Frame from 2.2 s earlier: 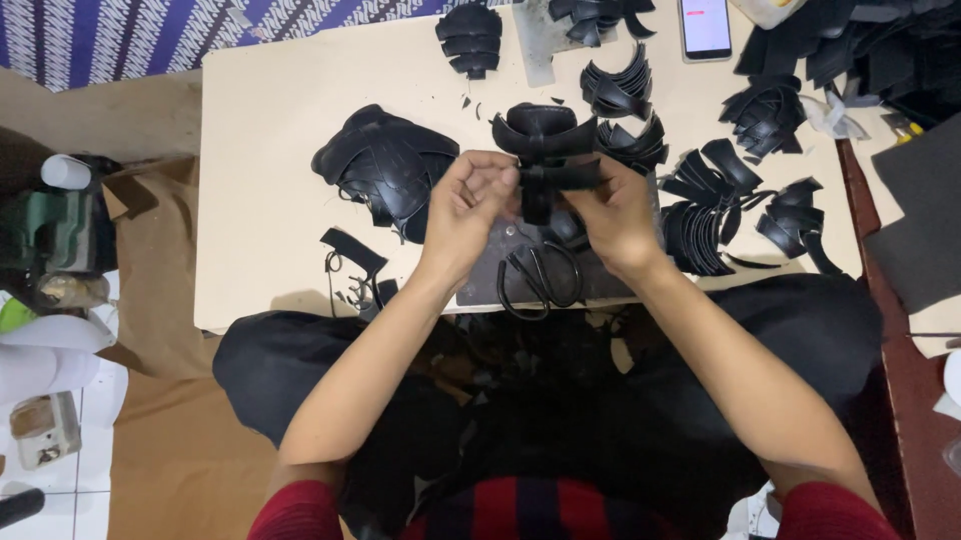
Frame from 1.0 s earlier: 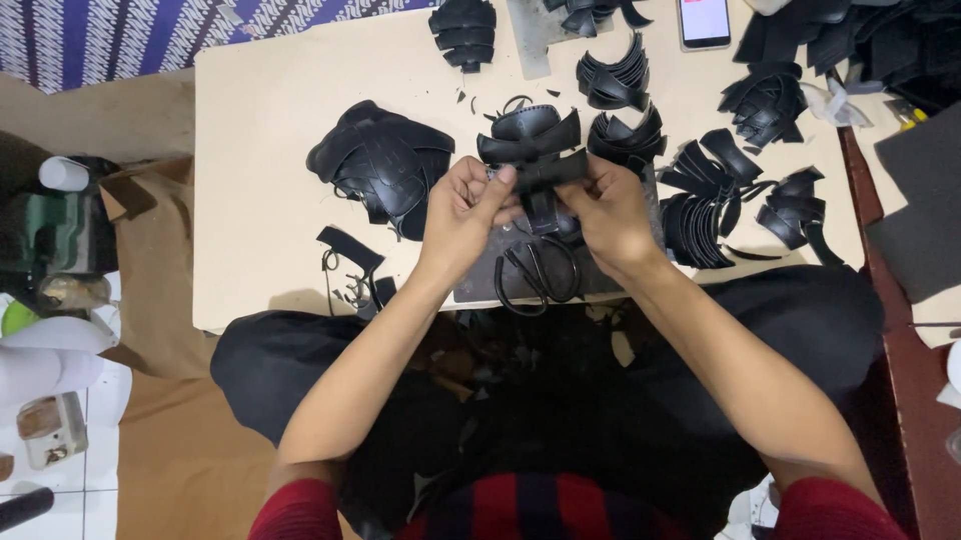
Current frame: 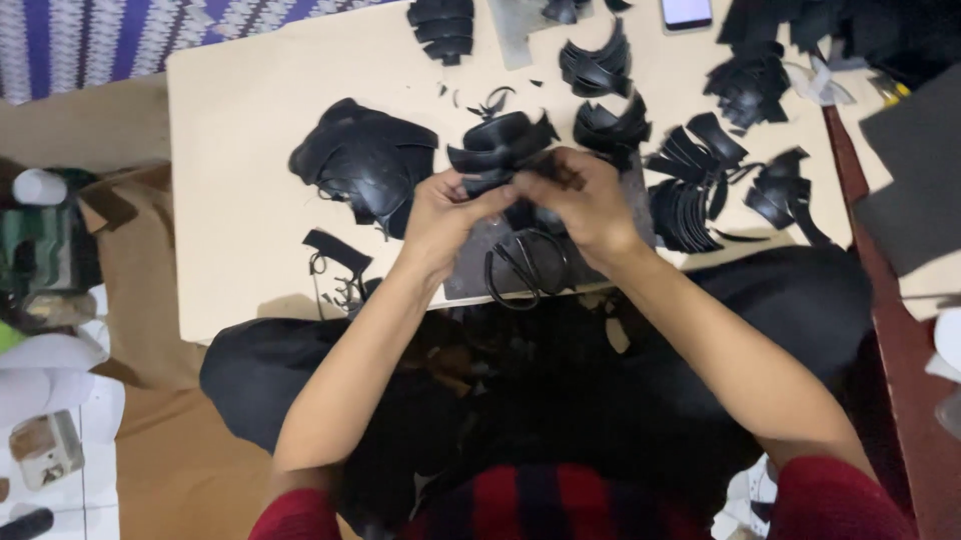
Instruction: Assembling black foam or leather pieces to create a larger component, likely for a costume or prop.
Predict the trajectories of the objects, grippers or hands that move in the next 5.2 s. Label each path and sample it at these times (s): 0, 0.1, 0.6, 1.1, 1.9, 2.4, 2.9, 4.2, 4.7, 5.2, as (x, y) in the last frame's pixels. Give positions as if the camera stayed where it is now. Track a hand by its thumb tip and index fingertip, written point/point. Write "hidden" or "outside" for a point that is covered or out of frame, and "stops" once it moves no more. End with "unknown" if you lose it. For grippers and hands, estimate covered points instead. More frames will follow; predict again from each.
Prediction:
segmented black armor assembly: (503, 158) (502, 163) (516, 180) (557, 206) (581, 192) (575, 177) (555, 154) (502, 130) (468, 128) (485, 135)
curved black leather strip: hidden hidden hidden hidden (776, 177) (742, 168) (610, 186) (544, 184) (534, 198) (540, 189)
left hand: (520, 192)/(507, 177) (521, 198)/(510, 177) (516, 190)/(511, 186) (573, 233)/(560, 212) (580, 224)/(572, 204) (568, 211)/(562, 198) (558, 178)/(556, 171) (502, 178)/(498, 179) (502, 166)/(496, 150) (520, 179)/(514, 162)
right hand: (511, 175)/(527, 175) (501, 186)/(519, 175) (516, 199)/(534, 174) (561, 229)/(571, 214) (754, 205)/(769, 192) (712, 182)/(731, 166) (601, 191)/(606, 170) (515, 179)/(530, 167) (539, 155)/(509, 159) (524, 160)/(531, 151)

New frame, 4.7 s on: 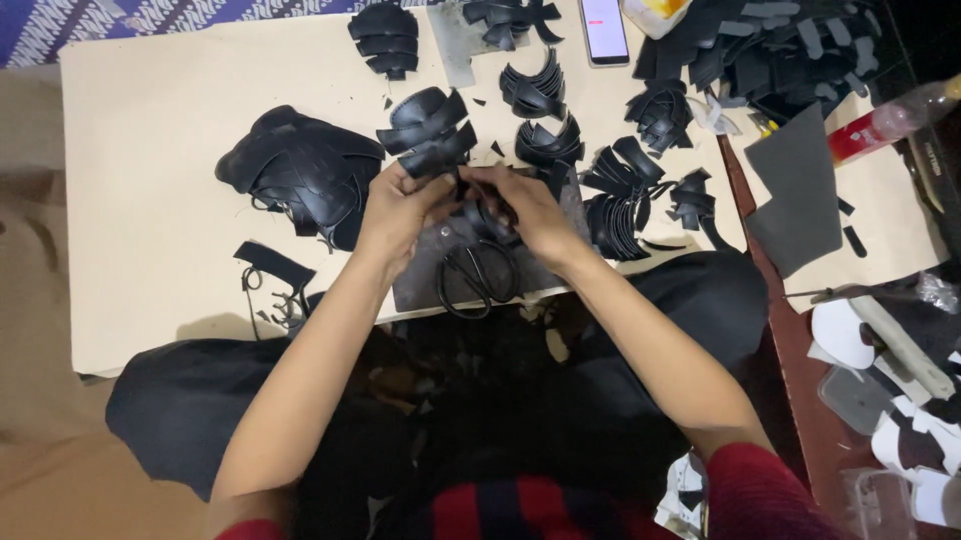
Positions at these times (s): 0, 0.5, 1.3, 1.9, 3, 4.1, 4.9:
segmented black armor assembly: (428, 138) (444, 147) (445, 147) (451, 144) (460, 143) (466, 136) (474, 130)
curved black leather strip: (493, 207) (499, 199) (503, 192) (508, 187) (516, 183) stops
left hand: (461, 176)/(454, 161) (477, 190)/(470, 174) (469, 184)/(458, 174) (473, 184)/(466, 172) (476, 181)/(474, 171) (476, 190)/(480, 183) (480, 179)/(483, 176)
right hand: (499, 166)/(467, 171) (483, 170)/(490, 163) (479, 174)/(484, 173) (482, 176)/(489, 176) (489, 178)/(489, 171) (493, 180)/(495, 173) (497, 176)/(501, 169)

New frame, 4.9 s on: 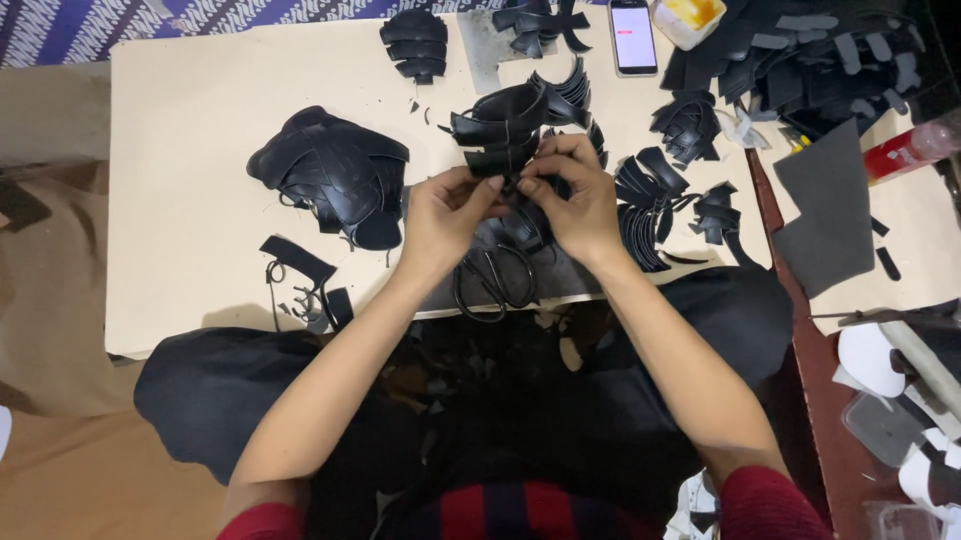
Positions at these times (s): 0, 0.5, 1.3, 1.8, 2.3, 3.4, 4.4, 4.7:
segmented black armor assembly: (500, 132) (521, 126) (500, 125) (505, 117) (478, 135) (491, 154) (498, 190) (500, 188)
curved black leather strip: (545, 185) (544, 182) (527, 175) (512, 169) hidden hidden hidden hidden
left hand: (504, 180)/(507, 178) (498, 183)/(506, 171) (496, 179)/(489, 181) (483, 170)/(478, 164) (500, 174)/(490, 162) (504, 203)/(487, 182) (492, 163)/(496, 175) (480, 176)/(479, 172)
right hand: (521, 179)/(525, 172) (524, 184)/(529, 171) (523, 186)/(521, 174) (524, 180)/(519, 167) (515, 190)/(529, 176) (511, 196)/(516, 179) (505, 187)/(515, 185) (510, 174)/(513, 173)

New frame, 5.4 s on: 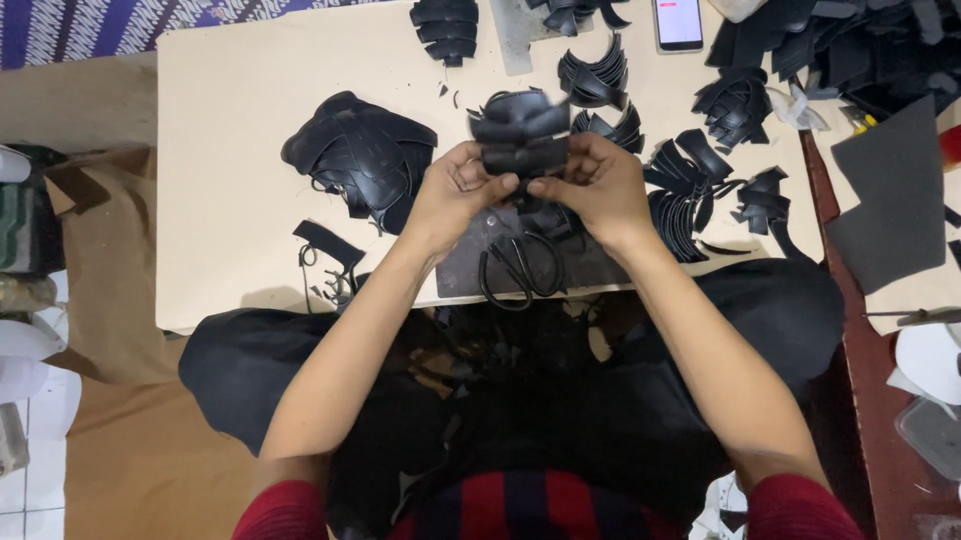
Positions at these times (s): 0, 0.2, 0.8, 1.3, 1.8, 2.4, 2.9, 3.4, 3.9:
segmented black armor assembly: (522, 139) (512, 135) (507, 145) (520, 163) (521, 163) (516, 171) (519, 172) (524, 167) (515, 172)
left hand: (523, 181)/(508, 154) (516, 176)/(499, 149) (516, 167)/(508, 151) (529, 183)/(524, 164) (531, 182)/(520, 162) (523, 161)/(518, 162) (527, 166)/(523, 169) (504, 151)/(509, 159) (521, 157)/(510, 173)
right hand: (531, 184)/(549, 148) (525, 190)/(538, 156) (514, 183)/(523, 165) (544, 160)/(553, 163) (546, 162)/(556, 163) (538, 168)/(549, 155) (534, 174)/(548, 143) (533, 176)/(545, 153) (531, 180)/(539, 151)

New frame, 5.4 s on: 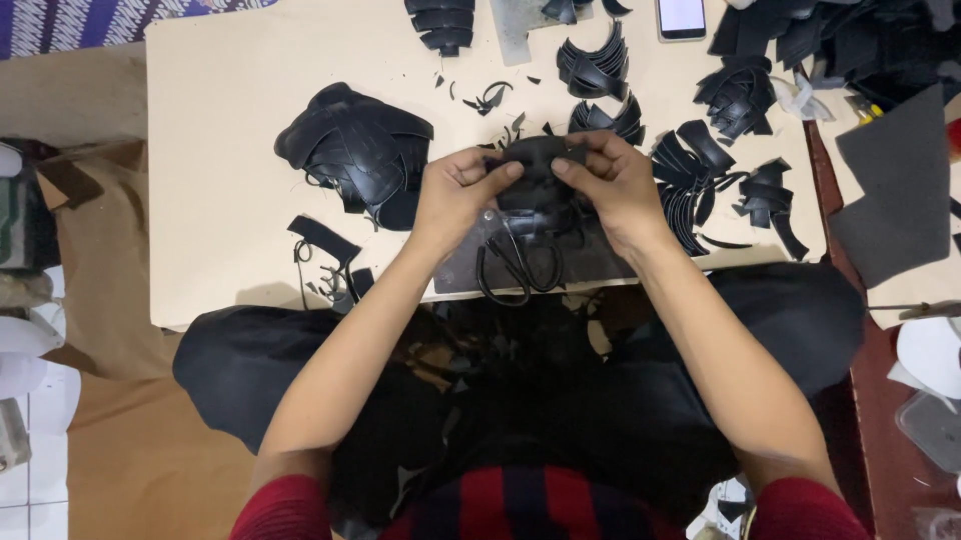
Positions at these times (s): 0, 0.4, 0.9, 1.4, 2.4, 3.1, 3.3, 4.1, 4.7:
segmented black armor assembly: (533, 172) (528, 174) (523, 163) (522, 144) (451, 24) stops
rounded black leather piece with narrow tail: hidden hidden hidden hidden hidden (358, 146) (356, 152) (492, 153) (490, 161)
left hand: (523, 170)/(511, 167) (520, 158)/(512, 159) (521, 162)/(510, 139) (538, 188)/(518, 153) (456, 156)/(461, 165) (323, 126)/(326, 117) (351, 141)/(336, 133) (465, 169)/(462, 139) (488, 167)/(493, 167)
right hand: (552, 162)/(563, 140) (556, 170)/(570, 157) (543, 172)/(554, 140) (540, 180)/(556, 146) (537, 132)/(541, 126) (602, 172)/(604, 165) (594, 156)/(595, 149) (506, 183)/(518, 169) (494, 178)/(501, 158)

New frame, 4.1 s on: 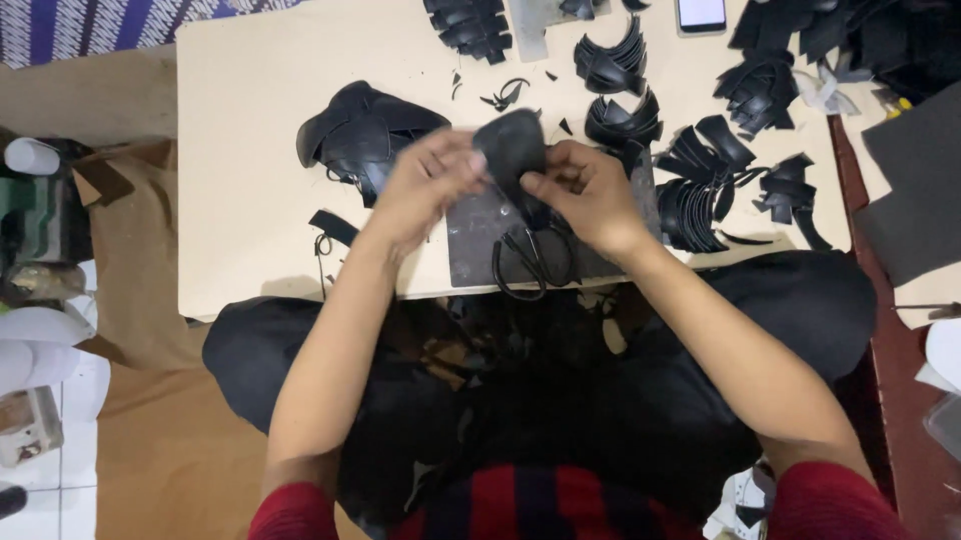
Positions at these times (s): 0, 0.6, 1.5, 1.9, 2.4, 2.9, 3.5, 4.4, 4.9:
rounded black leather piece with narrow tail: (512, 150) (509, 158) (512, 155) (519, 151) (534, 155) (504, 130) (492, 137) (450, 115) (432, 123)
bunch of curved black leather strips: (586, 8) (586, 8) (586, 8) (586, 8) (586, 8) (586, 8) outside (533, 31) (505, 112)
left hand: (485, 165)/(483, 137) (507, 164)/(512, 165) (500, 180)/(494, 171) (510, 170)/(507, 163) (528, 171)/(532, 153) (508, 149)/(505, 137) (486, 138)/(481, 137) (443, 119)/(434, 120) (433, 129)/(428, 118)
right hand: (524, 180)/(536, 166) (513, 175)/(521, 155) (514, 168)/(521, 157) (518, 162)/(523, 154) (537, 169)/(546, 160) (528, 131)/(525, 125) (551, 30)/outside (541, 29)/(524, 13) (510, 136)/(494, 79)

